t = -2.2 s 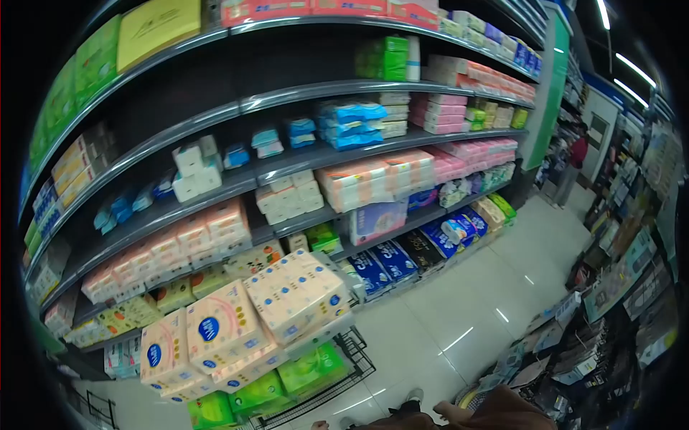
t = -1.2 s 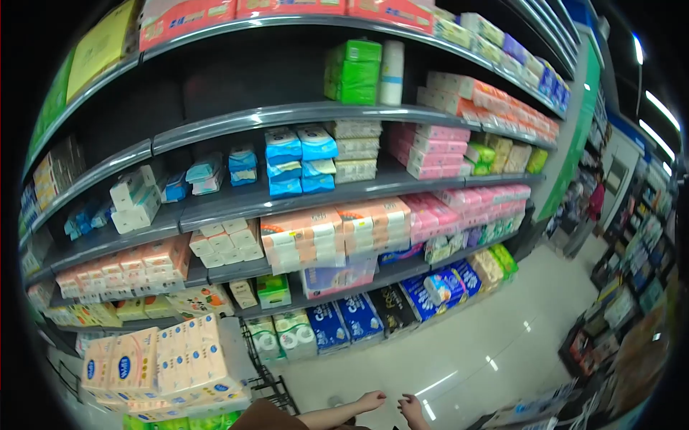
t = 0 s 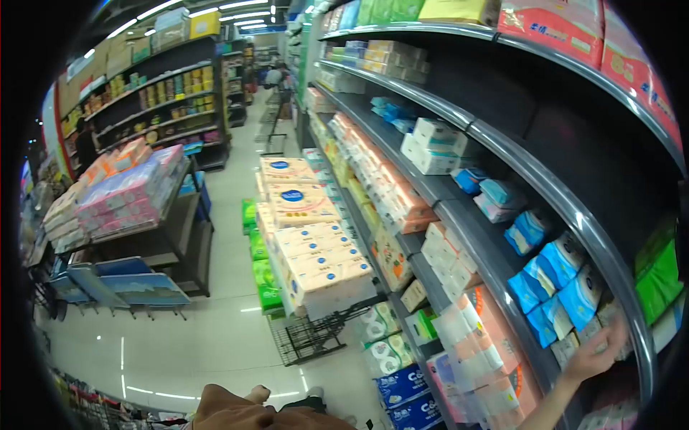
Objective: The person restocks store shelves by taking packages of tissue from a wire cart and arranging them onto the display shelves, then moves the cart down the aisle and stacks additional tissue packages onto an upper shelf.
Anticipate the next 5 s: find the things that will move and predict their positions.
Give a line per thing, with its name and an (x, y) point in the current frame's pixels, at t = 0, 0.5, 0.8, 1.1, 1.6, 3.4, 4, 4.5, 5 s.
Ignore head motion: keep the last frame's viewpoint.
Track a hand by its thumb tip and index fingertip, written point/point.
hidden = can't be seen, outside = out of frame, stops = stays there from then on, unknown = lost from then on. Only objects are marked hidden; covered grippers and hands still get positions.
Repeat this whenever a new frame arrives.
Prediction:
black wire cart: (312, 317) (312, 317) (312, 317) (312, 317) (312, 317) (312, 317) (312, 317) (312, 317) (303, 204)
peach Wiger tissue pack: (286, 170) (286, 170) (286, 170) (286, 170) (286, 170) (286, 170) (286, 170) (286, 170) (281, 210)
left hand: (268, 392)/(269, 395) (253, 368)/(255, 367) (206, 365)/(208, 368) (196, 365)/(199, 369) (180, 306)/(181, 311) (251, 77)/(252, 72) (303, 141)/(306, 142) (302, 157)/(310, 163) (305, 161)/(309, 171)
right hand: (608, 329)/(621, 316) (347, 426)/(351, 424) (295, 386)/(300, 382) (238, 299)/(239, 289) (240, 245)/(247, 237) (270, 165)/(271, 165) (270, 147)/(272, 148) (265, 165)/(268, 175) (248, 222)/(246, 230)

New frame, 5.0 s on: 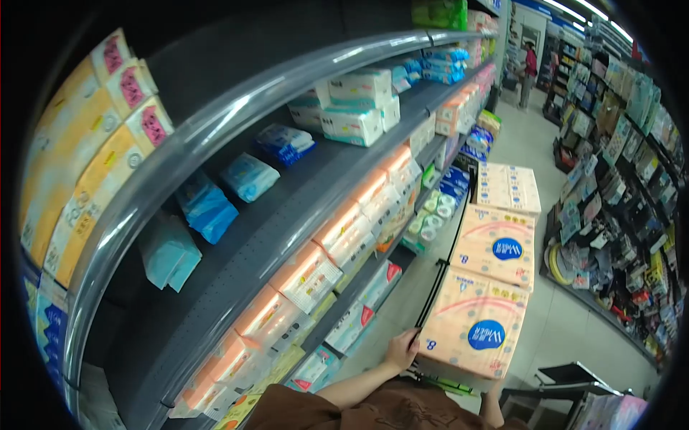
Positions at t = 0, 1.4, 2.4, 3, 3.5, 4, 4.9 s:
black wire cart: (444, 312) (475, 281) (471, 240) stops
peach Wiger tissue pack: (474, 325) (496, 245) (518, 239) (443, 217) (455, 47) (242, 22) (236, 65)
left hand: (420, 340)/(418, 330) (467, 238)/(460, 242) (492, 248)/(486, 243) (446, 276)/(431, 260) (408, 284)/(385, 251) (348, 315)/(336, 296) (365, 310)/(361, 299)
right hand: (493, 366)/(495, 363) (502, 295)/(521, 292) (558, 255)/(549, 251) (544, 246)/(511, 225) (507, 117)/(510, 99) (295, 27)/outside (417, 190)/(403, 171)

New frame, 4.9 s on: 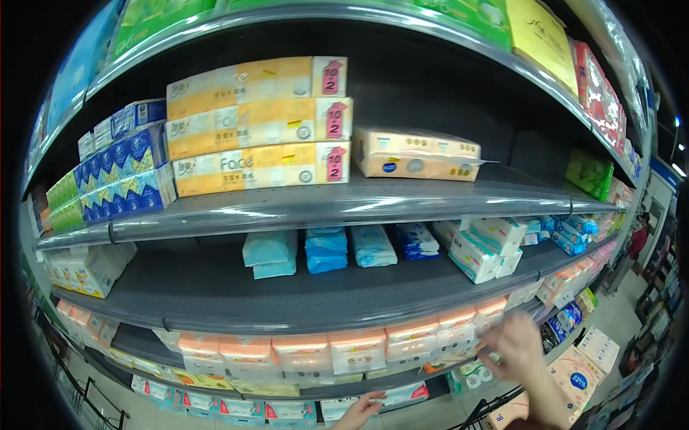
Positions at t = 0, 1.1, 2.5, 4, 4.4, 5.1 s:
peach Wiger tissue pack: hidden outside (467, 419) (353, 390) (368, 393) (386, 341)
peach Wiger tissue pack: (573, 378) (573, 378) (573, 393) (415, 114) (419, 116) (413, 127)
left hand: (380, 404)/(383, 395) outside/(496, 426) outside (320, 429)/(329, 421) outside/(321, 411) (339, 415)/(312, 358)
right hand: (488, 345)/(488, 326) outside (581, 409)/(580, 409) (404, 133)/(399, 80) (395, 132)/(392, 83) (474, 337)/(468, 280)

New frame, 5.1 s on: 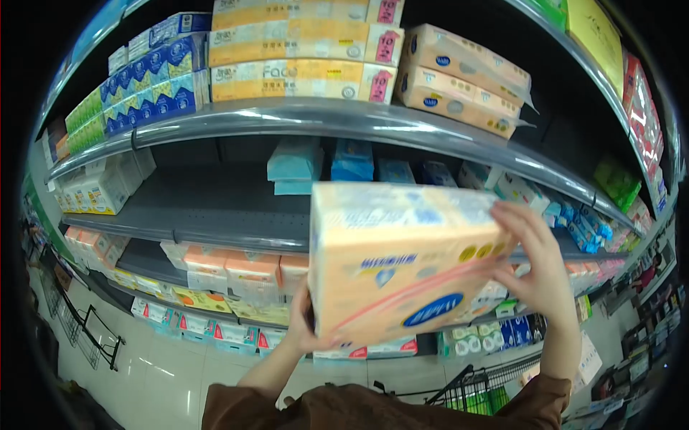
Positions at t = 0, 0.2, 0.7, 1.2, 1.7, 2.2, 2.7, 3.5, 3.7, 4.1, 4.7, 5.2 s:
black wire cart: (484, 389) (484, 389) (484, 389) (484, 389) (484, 389) (484, 389) (484, 389) (484, 389) (484, 389) (484, 389) (500, 393) (506, 389)
peach Wiger tissue pack: (404, 263) (428, 251) (454, 213) (538, 121) (491, 72) (483, 19) (477, 23) (483, 32) (484, 33) (487, 38) hidden hidden
left hand: (339, 339)/(322, 274) (366, 330)/(345, 256) (396, 297)/(393, 250) (414, 265)/(419, 218) (351, 326)/(359, 314) (360, 328)/(369, 325) (363, 330)/(372, 327) (388, 376)/(394, 375) (404, 391)/(409, 389) (434, 422)/(438, 402) (463, 394)/(454, 391) (463, 406)/(457, 393)
right hand: (491, 276)/(497, 212) (504, 264)/(529, 200) (451, 337)/(461, 345) (536, 177)/(579, 175) (506, 102)/(512, 59) (503, 46)/(503, 6) (489, 48)/(479, 27) (450, 396)/(451, 389) (437, 419)/(439, 412) outside (479, 428)/outside (491, 422)/(492, 424)

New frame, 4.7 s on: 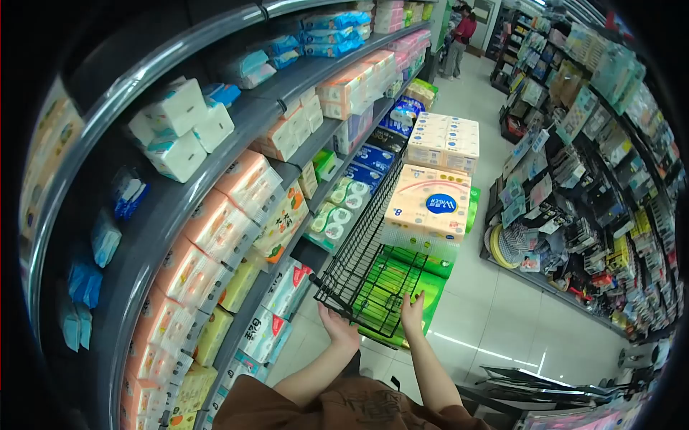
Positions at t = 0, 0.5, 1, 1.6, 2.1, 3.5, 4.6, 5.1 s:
black wire cart: (385, 253) (391, 231) (397, 195) (410, 154) (415, 147) (344, 135) stops
peach Wiger tissue pack: (430, 202) (430, 202) (430, 202) (430, 202) (430, 202) (413, 191) (330, 234) (305, 316)
peach tissue pack with small blue logos: (445, 139) (445, 139) (445, 139) (445, 139) (445, 139) (448, 93) (416, 215) (358, 282)
left hand: (338, 304)/(335, 302) (360, 303)/(344, 296) (371, 248)/(353, 241) (373, 196)/(367, 194) (377, 196)/(368, 193) (423, 198)/(413, 204) (371, 263)/(364, 257) (366, 343)/(337, 339)
right hand: (406, 297)/(419, 291) (415, 276)/(420, 275) (420, 228)/(423, 231) (418, 187)/(424, 189) (465, 148)/(467, 163) (465, 97)/(461, 108) (491, 228)/(480, 223) (303, 249)/(309, 249)

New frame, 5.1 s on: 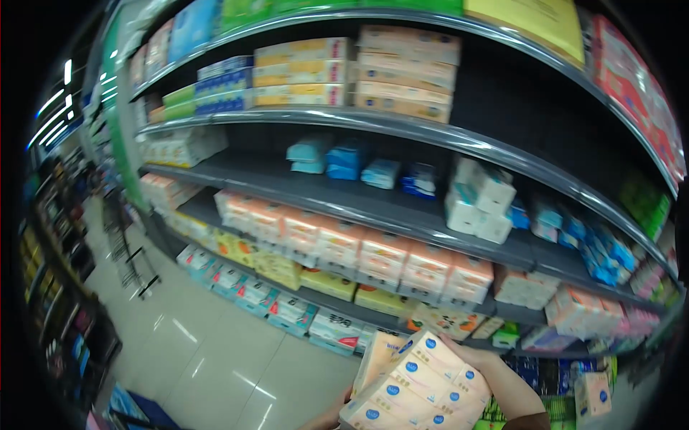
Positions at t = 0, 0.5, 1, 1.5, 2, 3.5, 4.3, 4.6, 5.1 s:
peach Wiger tissue pack: (378, 357) (357, 355) (393, 304) (386, 310) (486, 267) (446, 337) (539, 97) (532, 94) hidden
peach tissue pack with small blue logos: (420, 389) (491, 330) (516, 100) (484, 119) (491, 123) (491, 123) (491, 123) (491, 123) hidden
left hand: (367, 404)/(365, 383) (335, 375)/(348, 374) (358, 328)/(367, 323) (363, 336)/(365, 325) (434, 265)/(429, 219) (427, 308)/(438, 269) (381, 305)/(386, 294) (380, 308)/(384, 299) (403, 345)/(409, 344)
right hand: (442, 334)/(439, 342) (532, 314)/(553, 262) (524, 120)/(526, 78) (491, 127)/(484, 99) (515, 221)/(505, 156) (444, 321)/(472, 273) (503, 113)/(503, 79) (463, 94)/(470, 65) (470, 325)/(473, 310)

